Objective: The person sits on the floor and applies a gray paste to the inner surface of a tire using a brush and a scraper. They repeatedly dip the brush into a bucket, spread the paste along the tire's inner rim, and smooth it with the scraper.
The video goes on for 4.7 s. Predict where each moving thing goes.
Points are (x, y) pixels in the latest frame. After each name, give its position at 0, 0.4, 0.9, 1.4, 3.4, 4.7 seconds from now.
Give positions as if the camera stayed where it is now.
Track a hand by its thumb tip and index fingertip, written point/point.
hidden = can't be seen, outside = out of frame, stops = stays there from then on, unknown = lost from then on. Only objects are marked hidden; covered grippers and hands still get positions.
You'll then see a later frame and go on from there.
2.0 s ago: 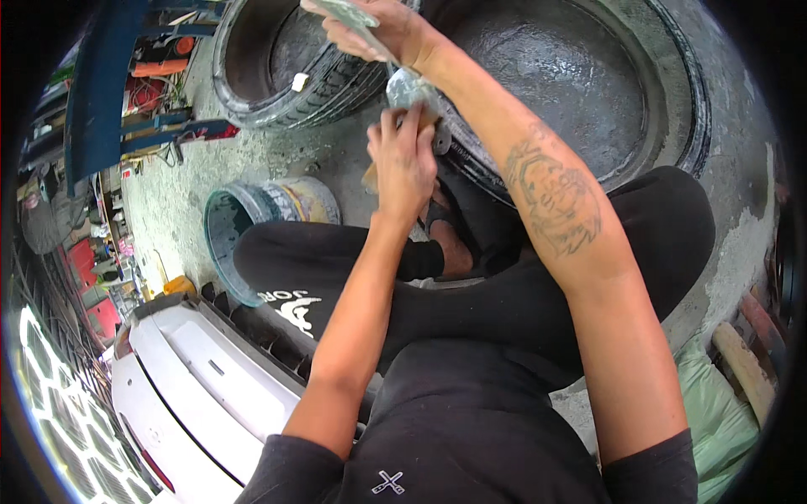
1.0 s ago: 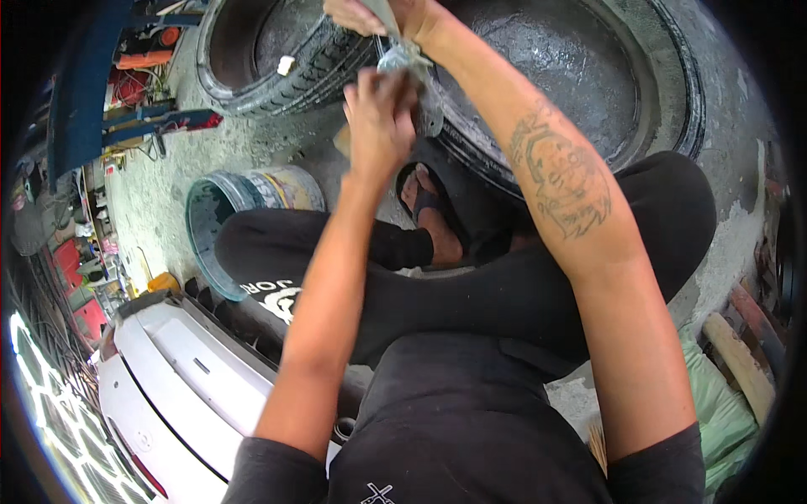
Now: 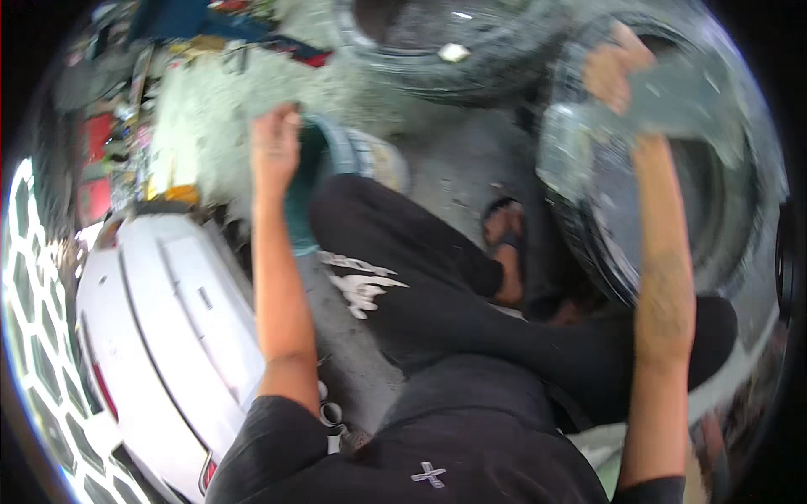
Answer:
gray flat metal bracket: (643, 111) (667, 121) (658, 102) (599, 101) (602, 106) (595, 118)
wooden sanding block: hidden hidden hidden (522, 178) (533, 163) (505, 138)
left hand: (297, 117)/(294, 107) (358, 202)/(357, 194) (275, 131)/(275, 119) (554, 176)/(560, 148) (563, 150)/(560, 126) (557, 146)/(573, 127)
right hand: (630, 35)/(624, 92) (632, 36)/(631, 108) (619, 23)/(613, 89) (573, 18)/(560, 47) (567, 43)/(549, 37) (590, 12)/(590, 48)

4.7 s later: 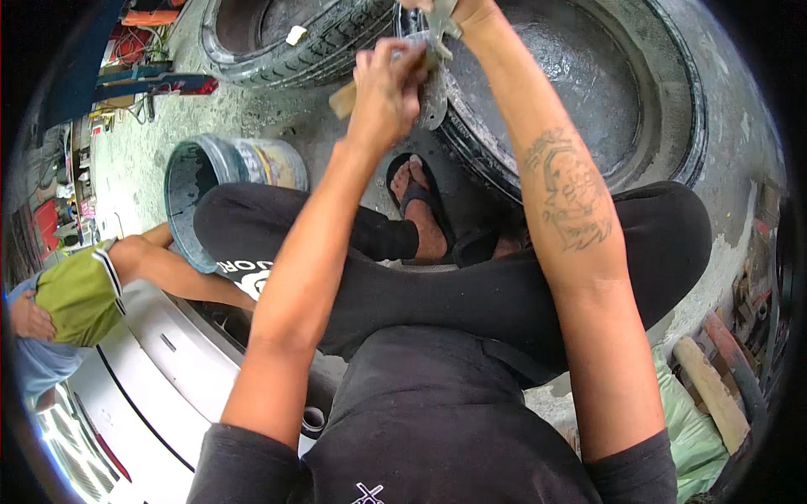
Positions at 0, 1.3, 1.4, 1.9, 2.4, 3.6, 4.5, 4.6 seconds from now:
gray flat metal bracket: (436, 30) (426, 29) (412, 39) (428, 58) (423, 47) (422, 42) (424, 32) (420, 30)
wooden sanding block: (363, 91) (367, 110) (353, 100) (361, 74) (372, 123) (358, 104) (388, 119) (363, 101)
left hand: (424, 79)/(434, 53) (412, 87)/(416, 60) (409, 91)/(417, 64) (392, 51)/(393, 26) (420, 87)/(427, 66) (410, 86)/(422, 69) (418, 92)/(423, 72) (410, 68)/(409, 48)

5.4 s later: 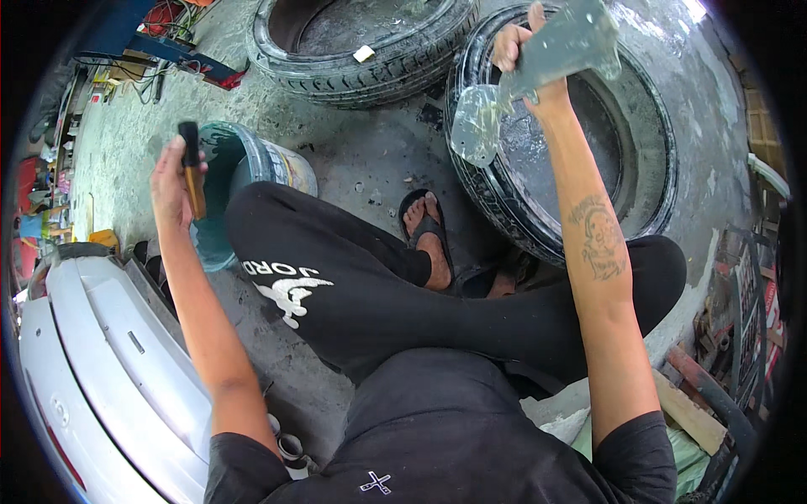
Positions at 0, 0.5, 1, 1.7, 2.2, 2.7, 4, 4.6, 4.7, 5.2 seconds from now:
gray flat metal bracket: (545, 60) (605, 92) (623, 130) (527, 93) (527, 108) (547, 112) (524, 127) (537, 121) (542, 120) (562, 95)
wooden sanding block: (194, 181) (259, 198) (293, 109) (494, 118) (455, 73) (451, 64) (470, 100) (465, 107) (464, 113) (454, 99)
black sandpaper piece: (188, 141) (229, 102) (300, 52) (519, 35) (495, 51) (486, 58) (475, 56) (473, 55) (474, 58) (462, 94)
left hand: (181, 140)/(192, 133) (266, 176)/(265, 175) (294, 60)/(307, 52) (499, 68)/(504, 64) (478, 45)/(454, 17) (467, 29)/(461, 11) (448, 37)/(470, 42) (442, 41)/(471, 48) (451, 42)/(479, 52) (456, 111)/(447, 79)
right hand: (537, 8)/(515, 51) (586, 29)/(573, 87) (601, 51)/(553, 51) (540, 56)/(522, 61) (523, 63)/(506, 61) (528, 60)/(508, 60) (509, 60)/(490, 60) (510, 62)/(494, 57) (515, 63)/(502, 60) (558, 33)/(530, 62)

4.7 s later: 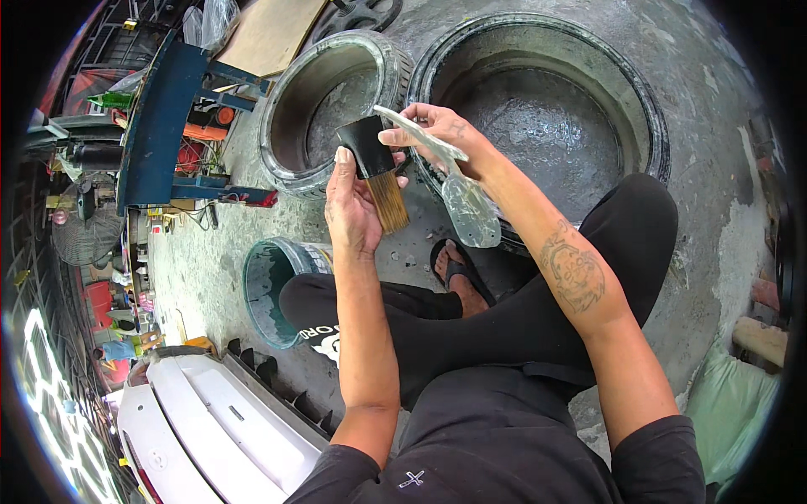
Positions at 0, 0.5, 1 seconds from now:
gray flat metal bracket: (444, 154) (446, 124) (414, 123)
wooden sanding block: (381, 186) (394, 170) (422, 201)
black sandpaper piece: (366, 146) (397, 163) hidden
left hand: (341, 150)/(371, 136) (397, 179)/(383, 157) (444, 192)/(435, 168)
right hand: (388, 132)/(393, 129) (400, 86)/(412, 116) (426, 73)/(383, 89)

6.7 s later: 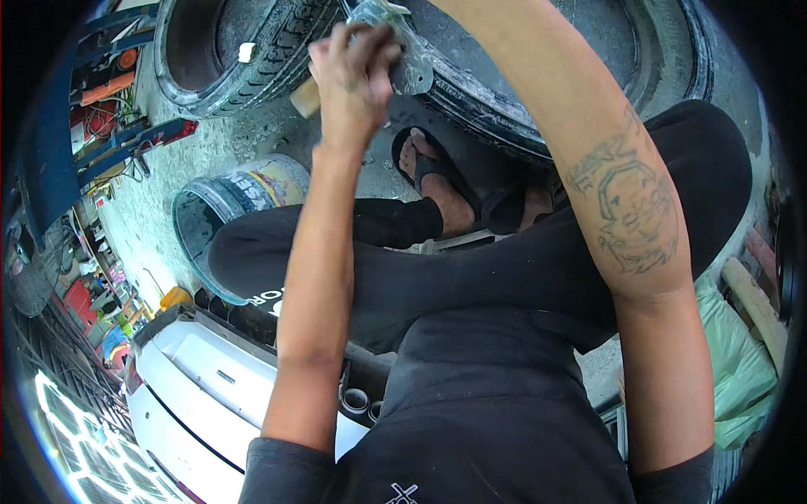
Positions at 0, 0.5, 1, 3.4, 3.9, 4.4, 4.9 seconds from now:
gray flat metal bracket: (397, 31) (398, 9) outside outside outside outside outside
wooden sanding block: (328, 86) (335, 93) (332, 96) (322, 68) (322, 77) (337, 77) (345, 105)
left hand: (391, 46)/(394, 26) (396, 51)/(399, 30) (385, 59)/(383, 37) (382, 40)/(376, 16) (375, 31)/(370, 6) (372, 48)/(356, 24) (385, 54)/(377, 34)

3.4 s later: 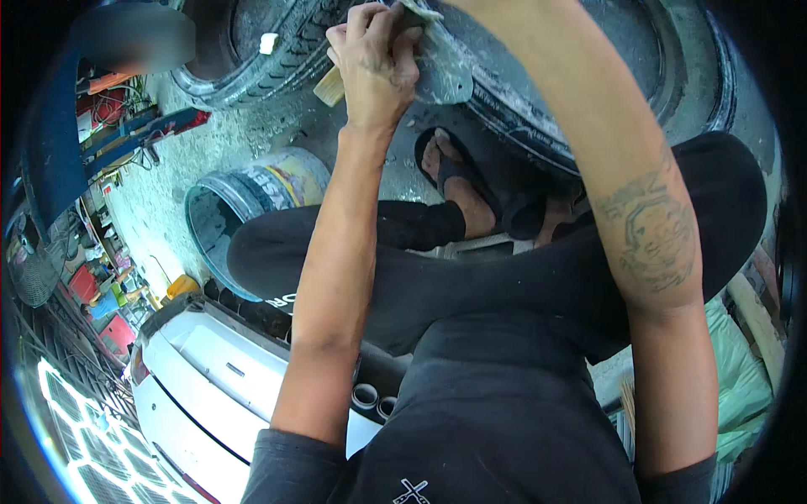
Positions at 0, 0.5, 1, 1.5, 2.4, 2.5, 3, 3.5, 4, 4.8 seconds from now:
gray flat metal bracket: (431, 38) (428, 30) (441, 8) outside outside outside outside outside outside hidden
wooden sanding block: (351, 73) (351, 84) (366, 84) (374, 113) (218, 230) (227, 214) (223, 222) (220, 231) (168, 103) (130, 193)
black sandpaper piece: hidden hidden hidden hidden hidden hidden hidden (205, 205) (124, 71) hidden
left hand: (413, 48)/(407, 23) (406, 38)/(403, 12) (403, 56)/(387, 31) (416, 62)/(409, 42) (198, 220)/(205, 216) (209, 200)/(214, 198) (266, 205)/(275, 203) (203, 205)/(199, 214) (107, 91)/(111, 75) (85, 200)/(97, 178)

